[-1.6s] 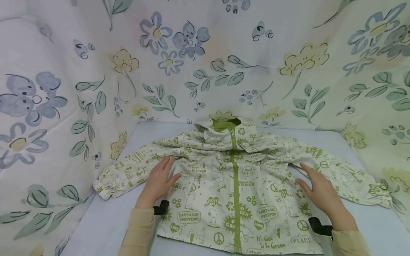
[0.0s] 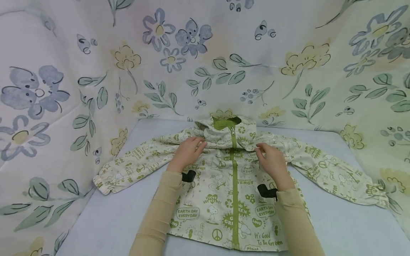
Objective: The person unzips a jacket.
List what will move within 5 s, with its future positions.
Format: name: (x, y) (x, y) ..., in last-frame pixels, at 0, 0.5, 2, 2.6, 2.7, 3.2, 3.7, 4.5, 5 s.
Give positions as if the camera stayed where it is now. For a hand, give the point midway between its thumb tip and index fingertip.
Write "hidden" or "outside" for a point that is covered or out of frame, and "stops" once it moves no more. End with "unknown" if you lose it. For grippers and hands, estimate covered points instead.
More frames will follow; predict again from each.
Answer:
left hand: (206, 142) (217, 134) (232, 128) (233, 132) (233, 133) (233, 134) (233, 136) stops
right hand: (256, 148) (247, 140) (241, 138) (240, 141) (239, 141) (236, 142) (233, 143) stops

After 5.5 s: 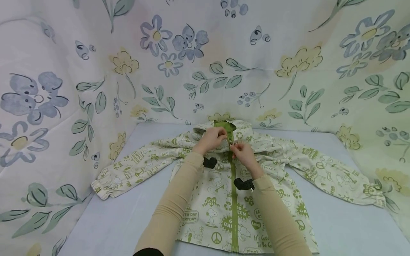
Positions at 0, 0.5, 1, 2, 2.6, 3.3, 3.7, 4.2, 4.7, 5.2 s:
left hand: (227, 137) (227, 136) (226, 134) (224, 132) (222, 128) (219, 124) (218, 123) (215, 119) (214, 118) (213, 116)
right hand: (230, 149) (231, 150) (230, 154) (230, 156) (230, 157) (231, 157) (230, 157) (230, 159) stops

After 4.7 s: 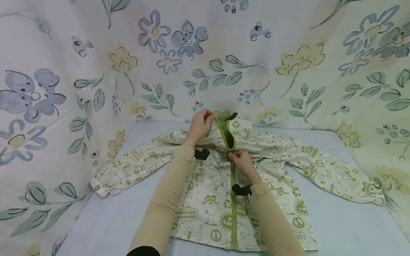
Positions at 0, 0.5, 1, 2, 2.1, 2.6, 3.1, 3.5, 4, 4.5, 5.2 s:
left hand: (213, 116) (212, 114) (212, 114) (209, 111) (208, 110) (203, 106) (198, 105) (196, 109) (202, 114) (234, 154) (228, 156)
right hand: (229, 158) (229, 159) (230, 160) (230, 164) stops

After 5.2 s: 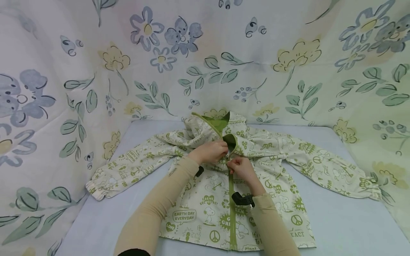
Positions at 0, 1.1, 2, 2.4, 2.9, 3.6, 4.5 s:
left hand: (225, 155) (223, 152) (222, 150) (222, 149) stops
right hand: (228, 166) (230, 172) (231, 178) (232, 183) (234, 188) (235, 193) (235, 199)

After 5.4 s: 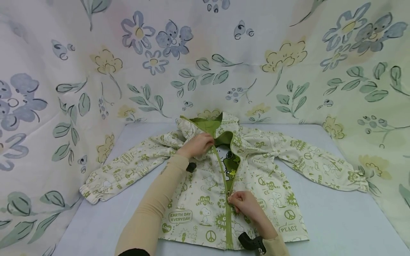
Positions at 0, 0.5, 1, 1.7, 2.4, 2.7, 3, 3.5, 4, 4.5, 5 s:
left hand: (213, 145) (213, 145) (213, 144) (212, 144) (209, 144) (208, 143) (206, 143) (207, 146) (230, 187) (227, 202) (225, 203)
right hand: (230, 204) (230, 207) (231, 209) (230, 215) (230, 221) (231, 224) (230, 226) (229, 226) (229, 226) (230, 224) (231, 223)

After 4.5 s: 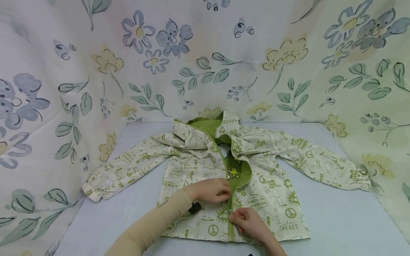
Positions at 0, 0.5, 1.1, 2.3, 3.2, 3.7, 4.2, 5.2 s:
left hand: (227, 201) (226, 202) (225, 196) (222, 191) (221, 190) (219, 186) (218, 186) (215, 189)
right hand: (231, 223) (231, 222) (232, 220) (231, 224) (233, 228) (234, 234) stops

